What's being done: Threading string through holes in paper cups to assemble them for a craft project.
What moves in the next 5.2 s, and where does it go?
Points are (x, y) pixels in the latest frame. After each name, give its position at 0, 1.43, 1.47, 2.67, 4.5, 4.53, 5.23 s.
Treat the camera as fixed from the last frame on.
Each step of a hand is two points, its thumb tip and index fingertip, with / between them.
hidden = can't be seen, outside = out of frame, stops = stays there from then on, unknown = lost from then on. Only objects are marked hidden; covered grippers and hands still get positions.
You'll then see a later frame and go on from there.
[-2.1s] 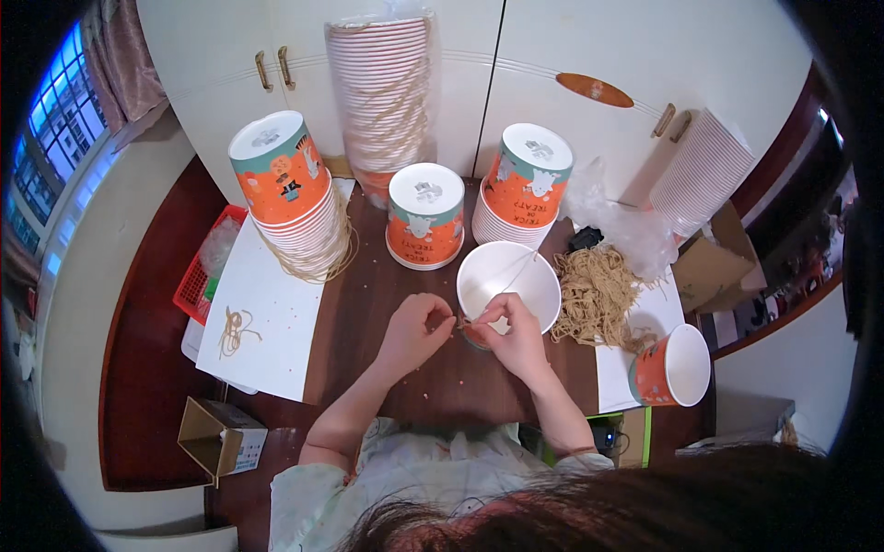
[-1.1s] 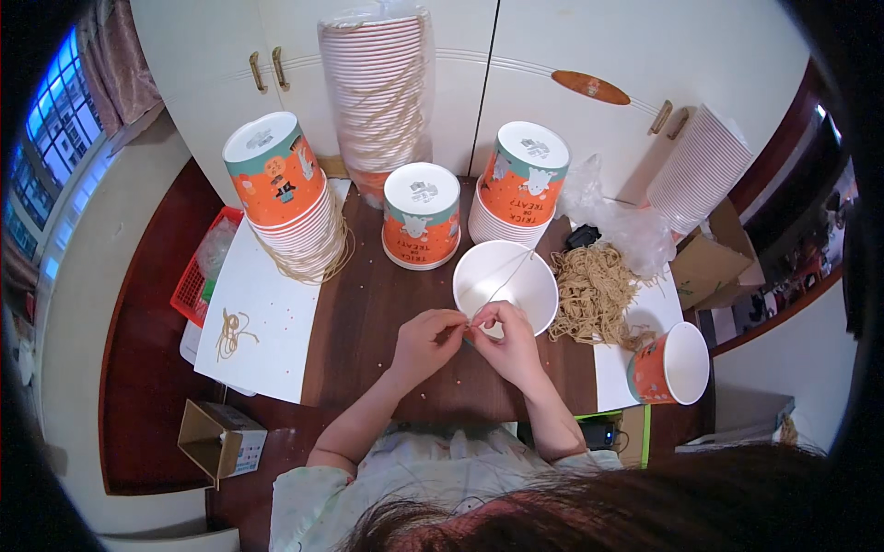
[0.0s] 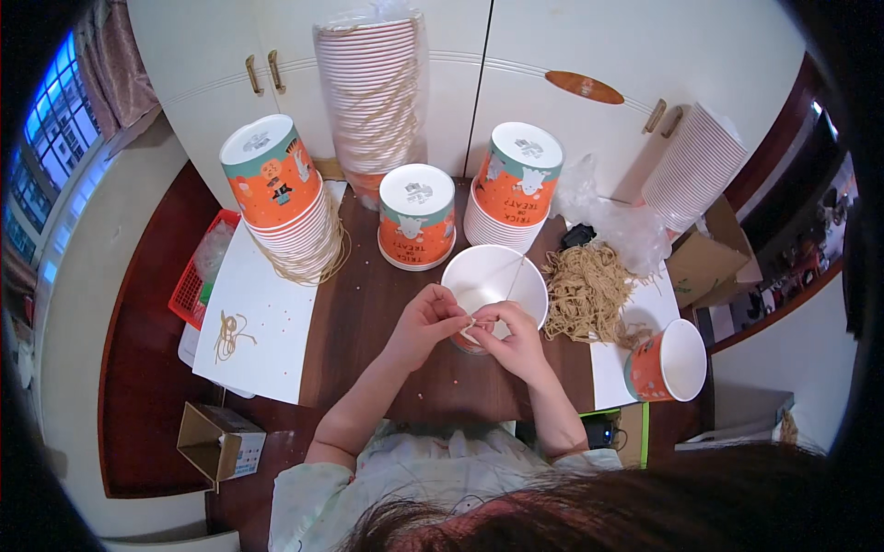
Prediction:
orange Halloween paper cup: (495, 295) (494, 297) (494, 297) (491, 299) (490, 315) (491, 315) (448, 282)
piece of twine: (508, 293) (511, 296) (511, 296) (509, 279) (446, 376) (447, 376) (396, 386)
left hand: (463, 319)/(453, 302) (447, 310)/(447, 309) (446, 310)/(447, 309) (459, 325)/(456, 319) (447, 348)/(448, 353) (447, 347)/(449, 353) (371, 298)/(363, 309)
right hand: (473, 331)/(477, 317) (480, 326)/(483, 322) (481, 326)/(484, 323) (475, 316)/(477, 303) (453, 416)/(448, 408) (453, 416)/(449, 408) (431, 431)/(411, 415)

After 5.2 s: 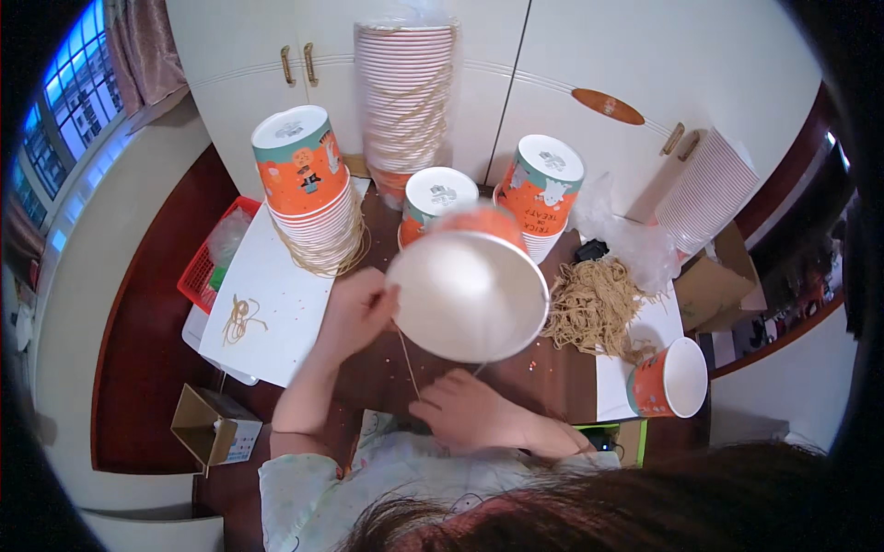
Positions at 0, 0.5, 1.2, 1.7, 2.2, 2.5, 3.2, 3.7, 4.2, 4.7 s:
orange Halloween paper cup: (468, 283) (278, 69) (308, 159) (312, 173) stops
piece of twine: (412, 378) (290, 178) (308, 263) (317, 282) (320, 282) hidden hidden hidden hidden hidden
orange Halloween paper cup: (438, 197) (438, 197) (438, 197) (438, 197) (438, 197) (444, 210) (444, 216) (462, 239) (538, 257) (470, 243)
left hand: (396, 289)/(387, 299) (246, 138)/(239, 135) (274, 209)/(271, 200) (288, 222)/(260, 195) (330, 195)/(260, 158) (330, 199)/(262, 159) (404, 259)/(407, 253) (413, 272)/(419, 267) (362, 267)/(385, 261) unknown
right hand: (440, 427)/(422, 409) (321, 221)/(307, 202) (336, 291)/(329, 272) (338, 314)/(331, 299) (345, 310)/(335, 295) (417, 243)/(419, 213) (477, 219)/(486, 210) (501, 253)/(510, 246) (594, 283)/(601, 275) (509, 245)/(518, 241)

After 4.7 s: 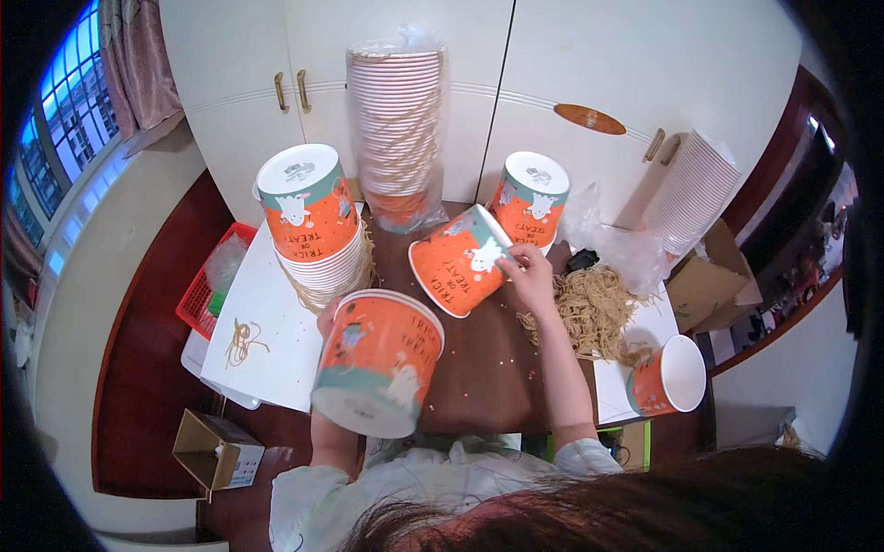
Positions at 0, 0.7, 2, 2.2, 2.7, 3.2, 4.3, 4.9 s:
orange Halloween paper cup: (461, 259) (464, 208) stops
orange Halloween paper cup: (425, 319) (427, 317) (467, 302) (456, 291) (422, 274) (407, 260) (414, 254) (414, 254)
orange Halloween paper cup: hidden hidden (371, 339) (377, 340) (368, 352) (398, 345) (472, 323) (479, 310)
right hand: (499, 261)/(507, 256) (451, 384)/(472, 305) (474, 340)/(482, 284) (453, 309)/(460, 266) (426, 313)/(429, 287) (418, 287)/(413, 268) (528, 298)/(514, 290) (515, 352)/(531, 285)

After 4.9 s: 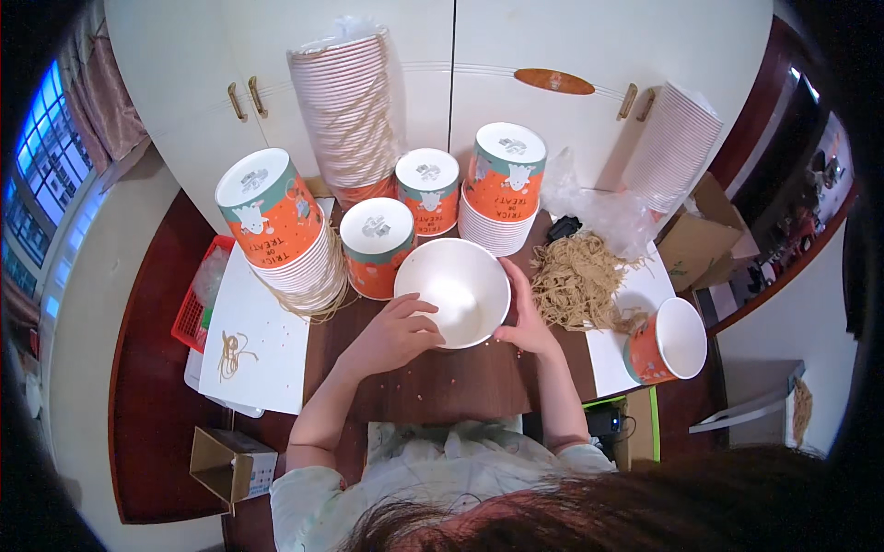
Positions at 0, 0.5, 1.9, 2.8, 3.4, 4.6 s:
orange Halloween paper cup: (452, 294) (460, 314) (450, 326) stops
piece of twine: hidden hidden (543, 237) (473, 288) (409, 290) (411, 294)
left hand: (430, 346)/(438, 342) (421, 339)/(423, 330) (391, 322)/(387, 304) (462, 316)/(468, 310) (408, 304)/(399, 298) (402, 303)/(409, 294)
right hand: (493, 333)/(506, 260) (474, 350)/(506, 270) (545, 223)/(546, 224) (484, 253)/(482, 250) (417, 297)/(414, 287) (420, 300)/(422, 298)

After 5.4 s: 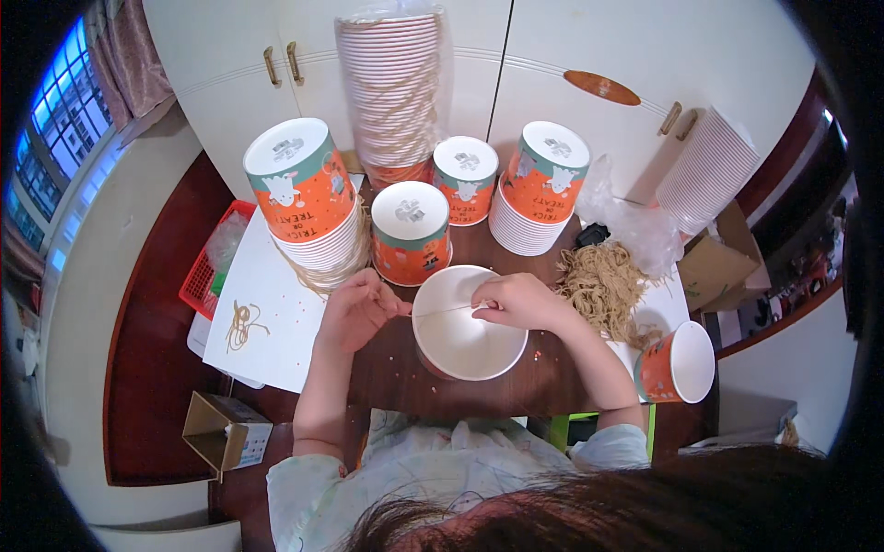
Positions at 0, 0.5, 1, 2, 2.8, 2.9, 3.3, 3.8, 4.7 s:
piece of twine: (447, 309) (477, 311) (464, 272) (415, 324) (415, 336) (415, 335) (427, 316) (425, 314) (417, 318)
left hand: (369, 292)/(372, 295) (406, 298)/(410, 296) (433, 323)/(435, 316) (420, 308)/(421, 306) (425, 308)/(417, 298) (423, 309)/(415, 301) (425, 330)/(418, 323) (418, 322)/(415, 315) (416, 339)/(415, 331)
right hand: (481, 317)/(480, 304) (550, 280)/(551, 278) (494, 223)/(490, 224) (453, 327)/(452, 322) (432, 322)/(437, 308) (433, 322)/(438, 308) (434, 314)/(442, 297) (434, 313)/(441, 299) (422, 317)/(425, 304)

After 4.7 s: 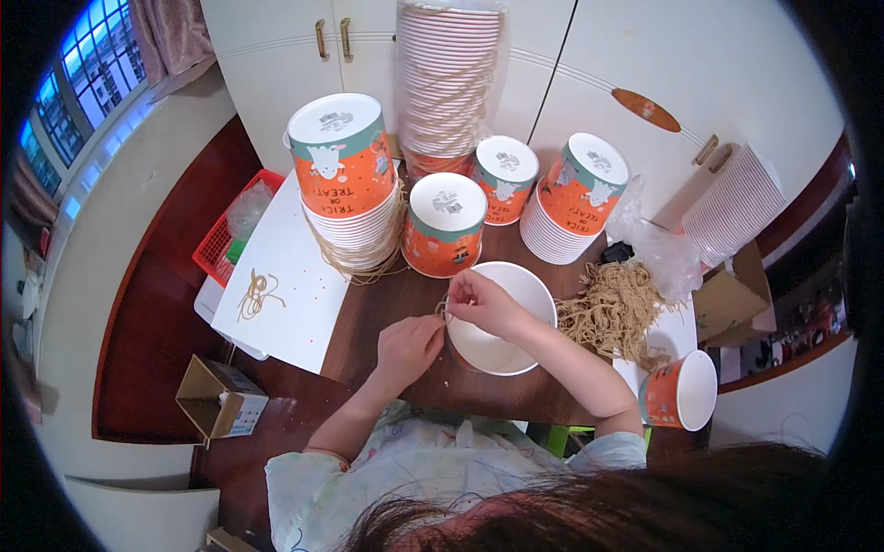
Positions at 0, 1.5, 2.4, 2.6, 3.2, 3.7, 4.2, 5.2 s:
piece of twine: (442, 309) (447, 308) (444, 322) (448, 314) (472, 311) (478, 325) (456, 315) (451, 317)
left hand: (438, 330)/(439, 323) (444, 313)/(442, 307) (442, 315)/(435, 296) (440, 315)/(432, 300) (441, 316)/(432, 302) (447, 319)/(437, 305) (451, 319)/(441, 306) (441, 315)/(436, 312)
right hand: (448, 309)/(452, 297) (450, 304)/(455, 293) (461, 315)/(454, 306) (462, 314)/(458, 307) (502, 310)/(489, 290) (592, 333)/(585, 317) (459, 320)/(461, 309) (461, 316)/(460, 315)

